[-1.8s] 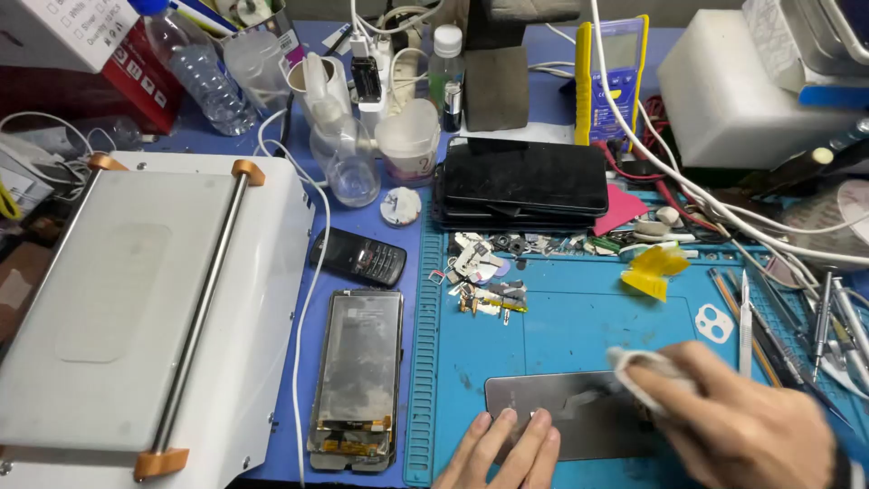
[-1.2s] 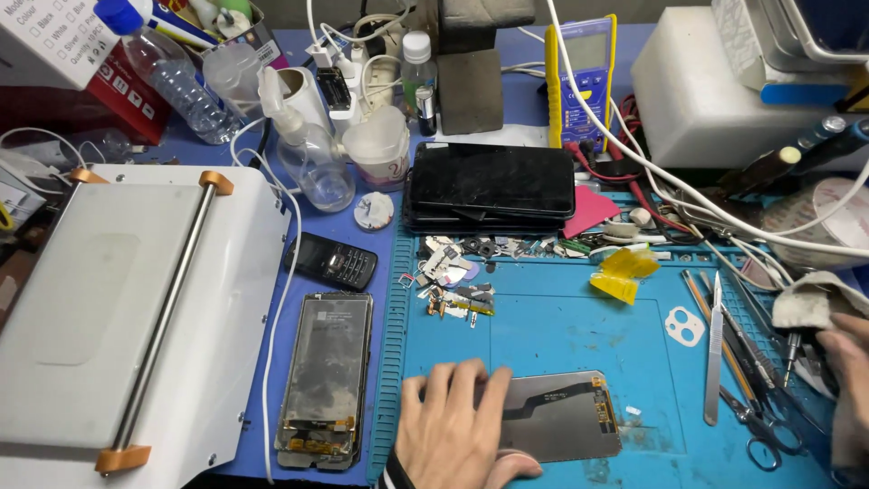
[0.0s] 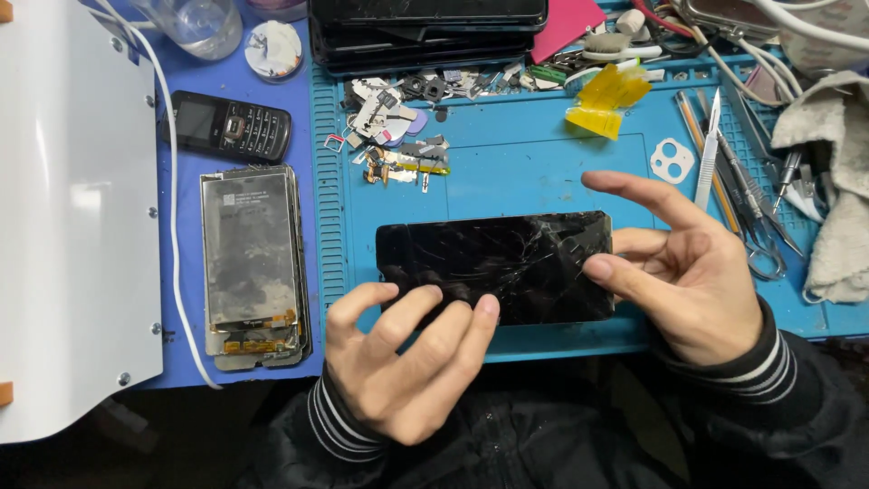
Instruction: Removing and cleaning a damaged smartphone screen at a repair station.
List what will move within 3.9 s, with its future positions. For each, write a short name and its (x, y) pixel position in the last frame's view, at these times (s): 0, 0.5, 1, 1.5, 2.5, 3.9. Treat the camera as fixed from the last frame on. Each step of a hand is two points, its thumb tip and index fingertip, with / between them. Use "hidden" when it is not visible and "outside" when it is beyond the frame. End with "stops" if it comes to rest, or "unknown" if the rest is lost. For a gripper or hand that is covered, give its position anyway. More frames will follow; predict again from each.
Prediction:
cracked black smartphone screen: (496, 270) (492, 244) (461, 269) (461, 273) (458, 261) (457, 293)
steel scalpel: (707, 160) (707, 160) (707, 160) (707, 160) (707, 160) (738, 183)
left hand: (476, 314)/(494, 302) (596, 396)/(560, 293) (528, 282)/(547, 221) (526, 290)/(546, 227) (515, 284)/(528, 228) (509, 312)/(492, 218)
right hand: (593, 271)/(594, 177) (601, 261)/(606, 171) (576, 257)/(579, 222) (583, 248)/(585, 210) (692, 228)/(709, 193) (733, 203)/(740, 168)

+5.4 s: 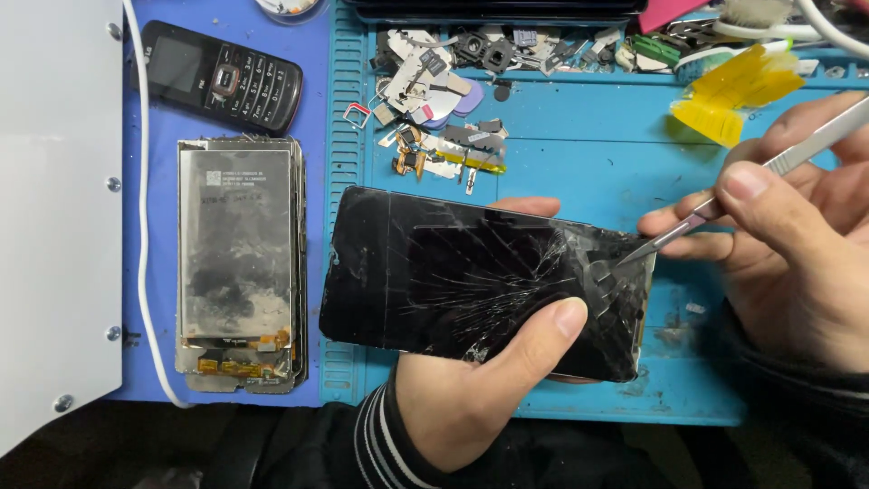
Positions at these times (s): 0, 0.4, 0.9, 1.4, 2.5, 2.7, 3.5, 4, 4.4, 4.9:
cracked black smartphone screen: (486, 283) (487, 285) (484, 284) (478, 281) (454, 302) (456, 300) (476, 291) stops
steel scalpel: (767, 173) (756, 174) (742, 169) (744, 174) (728, 203) (740, 198) (749, 179) (754, 185) (749, 174) (741, 174)
left hand: (566, 313)/(555, 222) (569, 317)/(577, 240) (567, 316)/(576, 243) (557, 310)/(563, 230) (550, 312)/(497, 205) (550, 309)/(503, 214) (546, 307)/(521, 208) (553, 308)/(529, 220) (551, 305)/(530, 232) (547, 309)/(516, 219)
right hand: (746, 180)/(772, 126) (737, 184)/(764, 129) (706, 189)/(731, 152) (710, 202)/(738, 158) (678, 203)/(746, 170) (698, 196)/(755, 156) (726, 185)/(747, 151) (737, 185)/(764, 141) (717, 186)/(734, 159) (701, 186)/(713, 172)

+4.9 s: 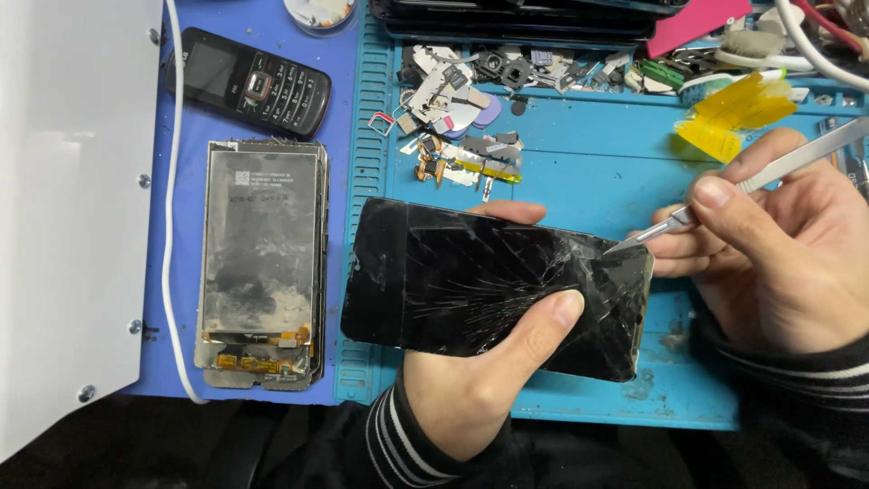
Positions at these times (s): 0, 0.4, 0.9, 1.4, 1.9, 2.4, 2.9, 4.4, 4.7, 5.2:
cracked black smartphone screen: (494, 288) (492, 288) (493, 298) (494, 287) (487, 285) (487, 299) (503, 306) (506, 313) (447, 302) (446, 304)
steel scalpel: (754, 182) (756, 187) (756, 196) (744, 188) (770, 181) (775, 203) (759, 195) (748, 199) (757, 193) (684, 317)
left hand: (565, 305)/(537, 217) (564, 302)/(533, 215) (571, 300)/(546, 239) (560, 299)/(534, 213) (556, 293)/(522, 214) (551, 312)/(525, 226) (565, 331)/(555, 240) (564, 338)/(553, 248) (492, 305)/(453, 217) (498, 313)/(463, 224)
right hand: (712, 194)/(724, 180) (736, 188)/(761, 159) (736, 195)/(765, 166) (727, 199)/(742, 170) (771, 177)/(797, 139) (673, 202)/(725, 192) (664, 201)/(736, 167) (646, 228)/(687, 204) (657, 210)/(707, 188) (604, 262)/(614, 245)

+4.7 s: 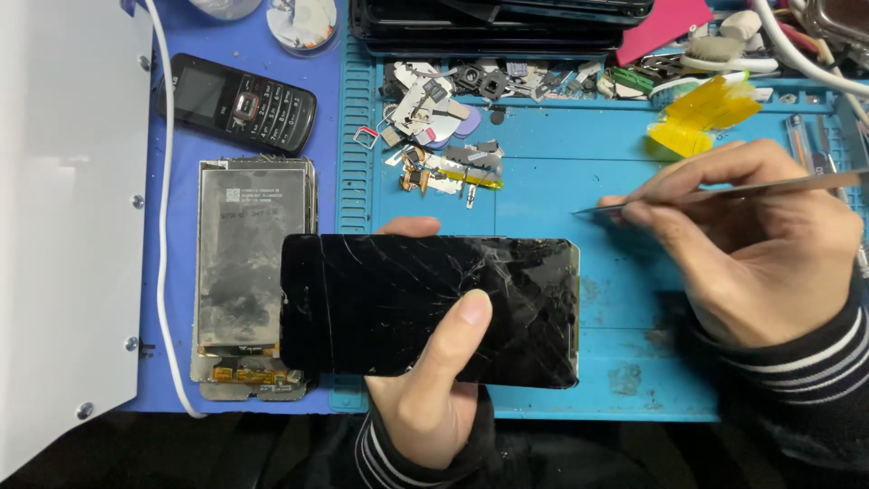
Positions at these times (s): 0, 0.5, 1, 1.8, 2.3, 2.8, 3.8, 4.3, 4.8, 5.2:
cracked black smartphone screen: (430, 310) (430, 311) (434, 330) (458, 325) (477, 315) (478, 307) (480, 314) (479, 343) (480, 322) (472, 315)
steel scalpel: (733, 193) (667, 317) (710, 272) (790, 214) (741, 203) (728, 208) (735, 214) (730, 208) (715, 209) (725, 204)
left hand: (474, 312)/(434, 226) (481, 320)/(445, 232) (484, 332)/(443, 243) (528, 338)/(494, 238) (543, 333)/(515, 240) (548, 330)/(520, 229) (549, 332)/(520, 237) (560, 342)/(517, 256) (547, 341)/(513, 243) (546, 332)/(503, 238)
right hand: (639, 212)/(685, 189) (588, 265)/(597, 247) (610, 271)/(610, 253) (713, 220)/(756, 211) (677, 230)/(696, 206) (680, 223)/(707, 200) (669, 231)/(699, 213) (663, 229)/(684, 215) (658, 237)/(674, 219) (669, 228)/(685, 212)

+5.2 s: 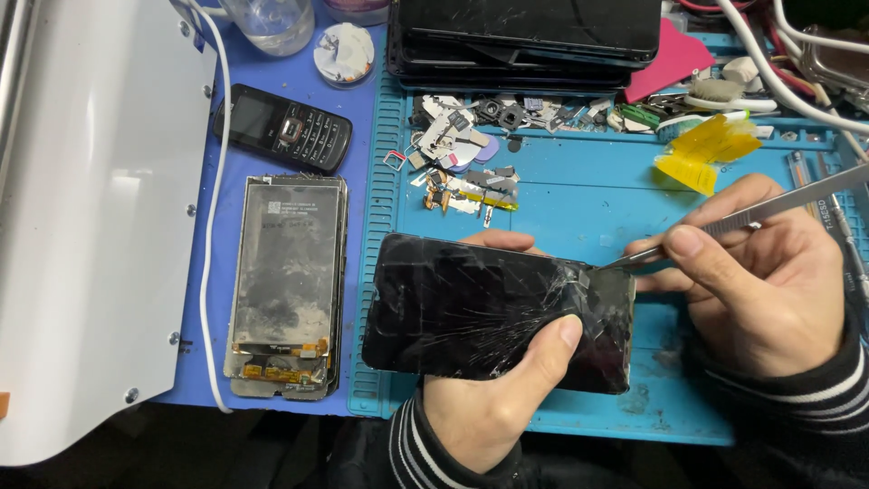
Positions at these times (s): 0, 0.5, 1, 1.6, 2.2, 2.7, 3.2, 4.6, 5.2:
cracked black smartphone screen: (498, 312) (495, 314) (498, 325) (503, 326) (506, 314) stops
steel scalpel: (733, 221) (723, 235) (760, 266) (779, 277) (741, 280) (755, 262) (750, 240) (743, 232) (743, 252)
left hand: (567, 329)/(527, 243) (540, 334)/(499, 241) (538, 353)/(493, 244) (551, 343)/(498, 238) (560, 344)/(519, 237) (564, 336)/(530, 239) (565, 341)/(526, 242) (566, 343)/(526, 246) (564, 333)/(518, 238)
right hand: (682, 244)/(696, 229) (647, 269)/(675, 254) (639, 287)/(674, 275) (642, 300)/(685, 281) (670, 286)/(732, 260) (702, 252)/(747, 227) (706, 240)/(738, 223) (701, 240)/(722, 227) (677, 256)/(732, 237)

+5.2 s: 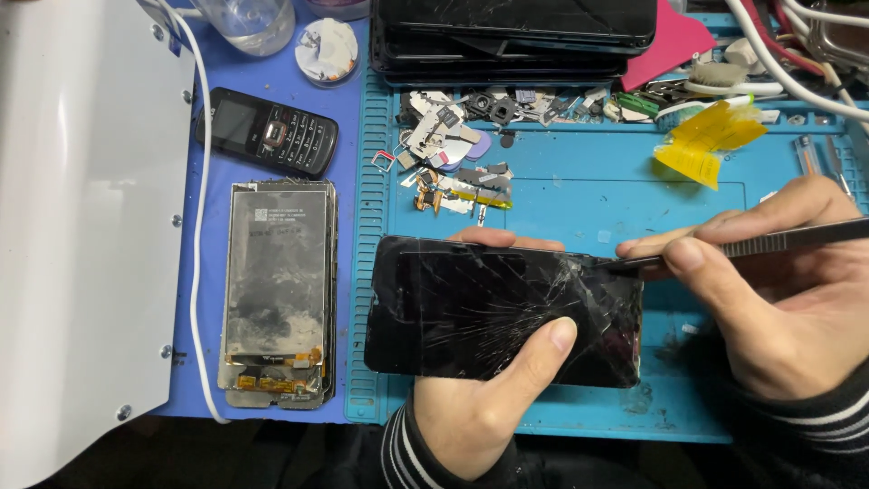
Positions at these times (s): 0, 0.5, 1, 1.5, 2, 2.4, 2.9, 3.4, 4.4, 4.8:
cracked black smartphone screen: (504, 311) (529, 335) (523, 347) (522, 343) (524, 340) (525, 326) (524, 321) (511, 309) (500, 299) (502, 296)
steel scalpel: (747, 247) (743, 226) (747, 230) (815, 244) (774, 211) (756, 207) (754, 208) (750, 203) (794, 188) (781, 188)
left hand: (559, 335)/(510, 238) (600, 359)/(555, 269) (608, 377)/(534, 262) (606, 382)/(533, 261) (551, 348)/(488, 238) (551, 347)/(498, 234) (557, 337)/(506, 235) (533, 327)/(489, 246) (527, 314)/(508, 247) (527, 322)/(500, 237)
right hand: (678, 252)/(734, 231) (685, 237)/(709, 230) (684, 244)/(699, 240) (675, 264)/(708, 257) (700, 235)/(745, 199) (713, 224)/(714, 200) (702, 225)/(723, 187) (719, 214)/(714, 193) (768, 193)/(771, 168) (750, 195)/(760, 172)

